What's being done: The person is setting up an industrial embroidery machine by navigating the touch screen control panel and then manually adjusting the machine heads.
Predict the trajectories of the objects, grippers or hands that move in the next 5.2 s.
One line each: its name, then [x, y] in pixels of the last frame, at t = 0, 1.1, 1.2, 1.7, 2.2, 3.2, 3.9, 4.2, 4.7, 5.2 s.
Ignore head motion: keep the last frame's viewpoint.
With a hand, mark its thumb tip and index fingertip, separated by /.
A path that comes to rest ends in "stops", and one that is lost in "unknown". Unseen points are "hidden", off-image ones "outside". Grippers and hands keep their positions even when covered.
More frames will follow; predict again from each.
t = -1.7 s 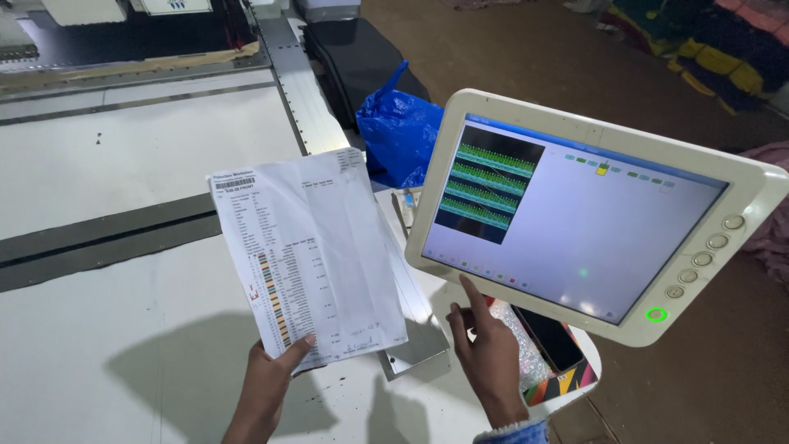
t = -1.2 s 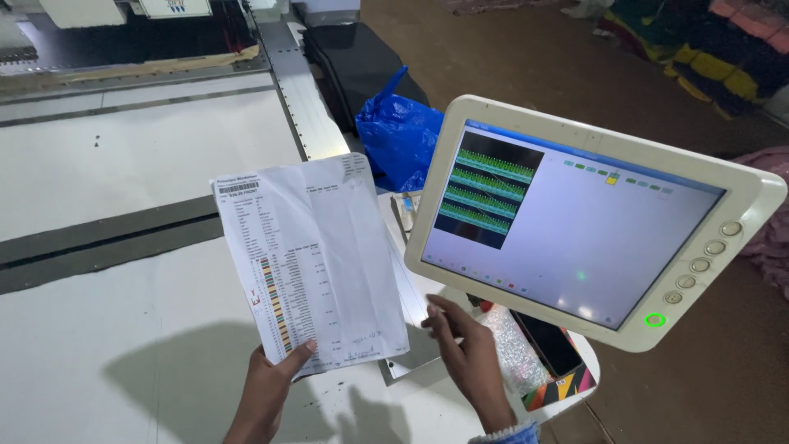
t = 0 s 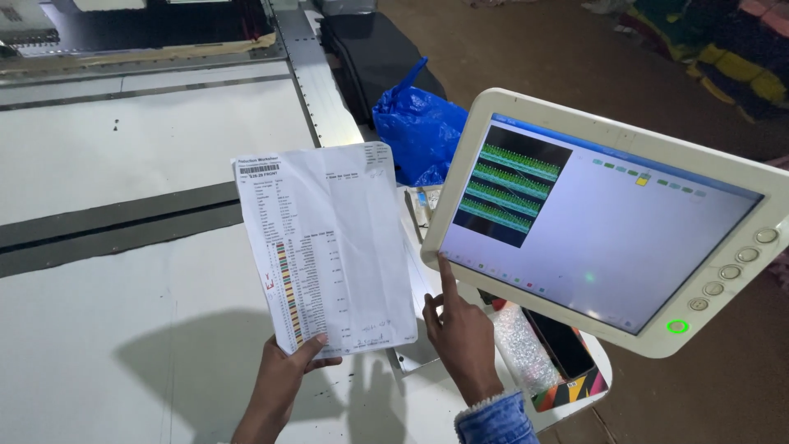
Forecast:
printed white production worksheet: [327, 249] [347, 248] [340, 246] [333, 246] [355, 256] [334, 248] [364, 258] [346, 251] [346, 251] [369, 260]
left hand: [324, 335]/[323, 312] [345, 337]/[342, 316] [339, 335]/[337, 316] [334, 333]/[331, 314] [346, 341]/[344, 322] [336, 338]/[332, 319] [344, 342]/[344, 324] [333, 335]/[330, 318] [334, 334]/[329, 318] [354, 348]/[350, 332]
right hand: [427, 306]/[445, 253] [437, 315]/[429, 304] [452, 316]/[457, 292] [466, 311]/[482, 268] [421, 323]/[418, 320] [424, 300]/[419, 281] [425, 325]/[422, 326] [462, 319]/[467, 291] [467, 311]/[481, 270] [421, 327]/[418, 327]

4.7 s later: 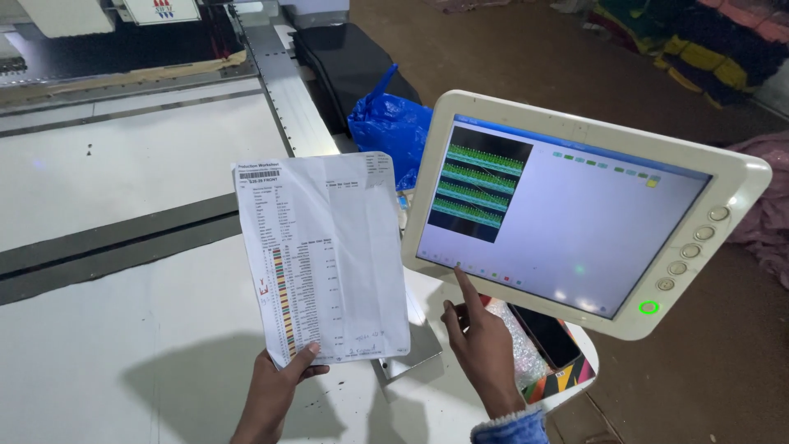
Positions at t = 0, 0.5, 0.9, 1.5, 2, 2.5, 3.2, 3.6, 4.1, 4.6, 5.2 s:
printed white production worksheet: [324, 259] [348, 267] [342, 269] [310, 262] [327, 258] [341, 259] [327, 252] [327, 253] [321, 250] [301, 254] [335, 262]
left hand: [317, 343]/[312, 327] [337, 356]/[334, 339] [331, 350]/[332, 337] [303, 344]/[300, 326] [324, 342]/[316, 320] [341, 356]/[336, 334] [328, 343]/[317, 317] [327, 344]/[316, 318] [324, 341]/[310, 314] [312, 345]/[304, 322] [330, 346]/[330, 332]
right hand: [447, 309]/[459, 268] [403, 329]/[401, 330] [405, 325]/[425, 343] [410, 302]/[422, 258] [505, 336]/[516, 299] [565, 347]/[591, 306] [528, 355]/[585, 321] [515, 353]/[576, 319] [502, 328]/[505, 306] [438, 319]/[443, 306] [436, 328]/[432, 301]

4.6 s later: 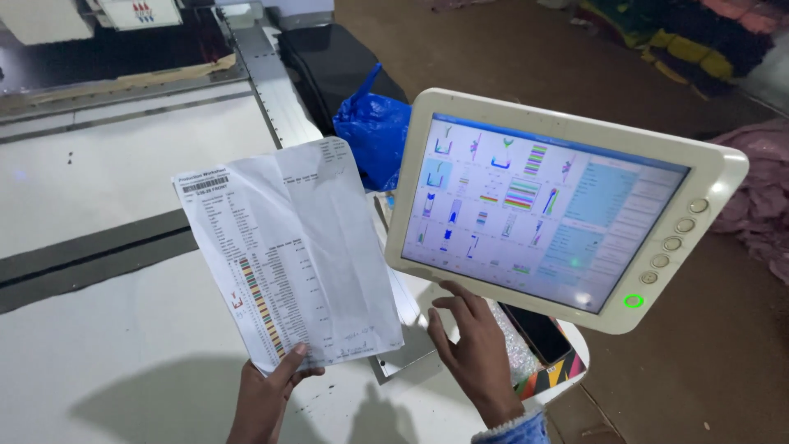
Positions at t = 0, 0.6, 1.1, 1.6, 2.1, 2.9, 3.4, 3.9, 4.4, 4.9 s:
printed white production worksheet: [291, 255] [325, 262] [314, 262] stops
left hand: [304, 346]/[297, 323] [322, 346]/[323, 332] [314, 348]/[314, 329] stops
right hand: [429, 316]/[435, 303] [428, 324]/[423, 298] [442, 316]/[458, 275] [434, 324]/[462, 274] [428, 330]/[460, 275] [437, 325]/[460, 273] [434, 331]/[460, 275] stops

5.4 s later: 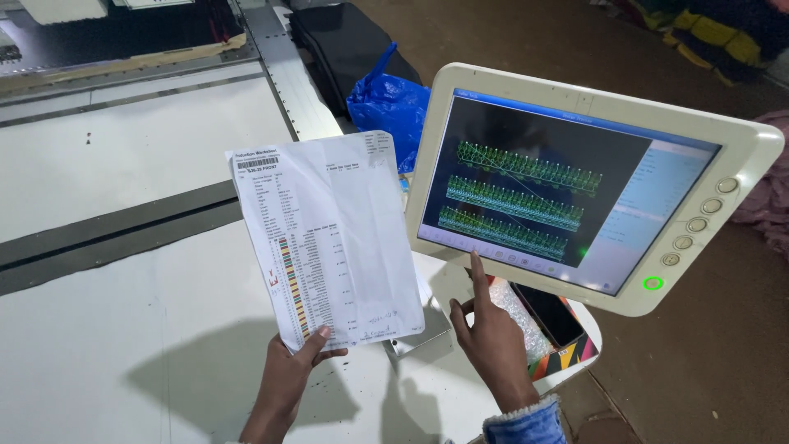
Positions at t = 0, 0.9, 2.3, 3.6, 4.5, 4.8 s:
printed white production worksheet: [328, 242] [326, 244] [328, 243] [330, 245] [345, 248] [346, 265]
left hand: [328, 327]/[326, 307] [327, 327]/[326, 308] [327, 326]/[326, 307] [328, 326]/[326, 309] [341, 344]/[337, 318] [342, 354]/[334, 327]
right hand: [452, 307]/[477, 252] [448, 310]/[476, 255] [450, 309]/[475, 255] [464, 311]/[489, 258] [554, 329]/[587, 282] [548, 327]/[580, 281]

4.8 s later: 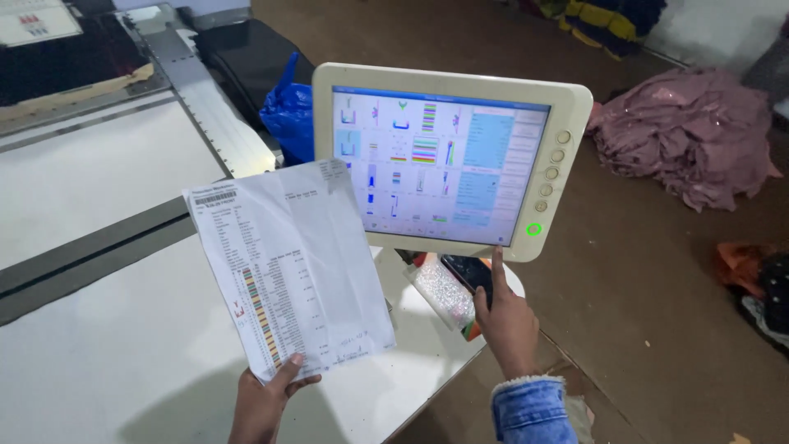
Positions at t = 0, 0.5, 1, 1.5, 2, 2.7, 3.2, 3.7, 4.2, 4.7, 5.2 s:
printed white production worksheet: [291, 271] [314, 308] [289, 256] [317, 236] [301, 259] [282, 250] [325, 248] [331, 253] [301, 252] [279, 252] [263, 259]
left hand: [300, 354]/[289, 332] [323, 389]/[311, 374] [322, 333]/[306, 324] [332, 316]/[327, 305] [311, 339]/[299, 325] [297, 341]/[287, 326] [325, 335]/[321, 322] [329, 337]/[328, 321] [308, 331]/[297, 319] [293, 331]/[277, 323] [280, 337]/[268, 329]
right hand: [479, 290]/[499, 246] [504, 280]/[512, 238] [492, 300]/[504, 253] [490, 294]/[506, 253] [490, 286]/[510, 248] [488, 297]/[507, 251] [489, 287]/[511, 249] [485, 285]/[507, 250] [482, 284]/[499, 250] [457, 279]/[464, 242] [423, 278]/[434, 237]

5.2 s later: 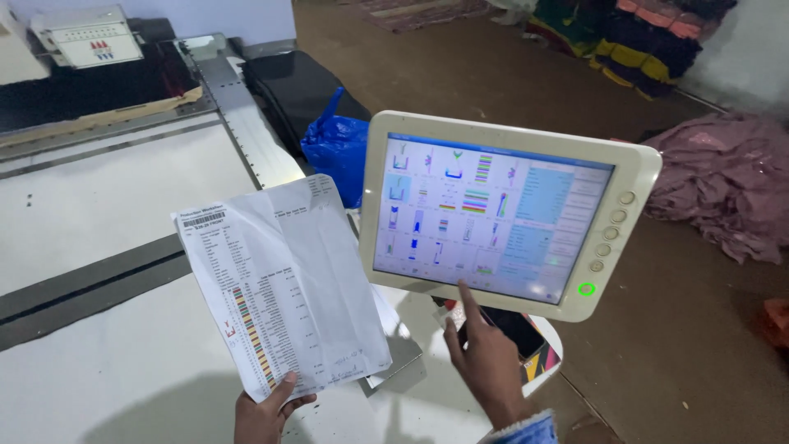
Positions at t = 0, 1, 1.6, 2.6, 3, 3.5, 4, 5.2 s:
printed white production worksheet: [285, 289] [291, 293] [296, 294] [302, 294] [304, 293] [309, 293] [303, 291] [286, 291]
left hand: [294, 374]/[282, 362] [296, 379]/[288, 365] [297, 378]/[289, 360] [301, 378]/[296, 359] [302, 378]/[297, 358] [306, 380]/[300, 365] [304, 376]/[297, 359] [293, 376]/[286, 361]
right hand: [448, 325]/[462, 280] [429, 333]/[432, 284] [437, 338]/[441, 284] [428, 329]/[435, 273] [440, 337]/[452, 285] [505, 343]/[529, 295] [504, 348]/[541, 298] [507, 333]/[550, 293]

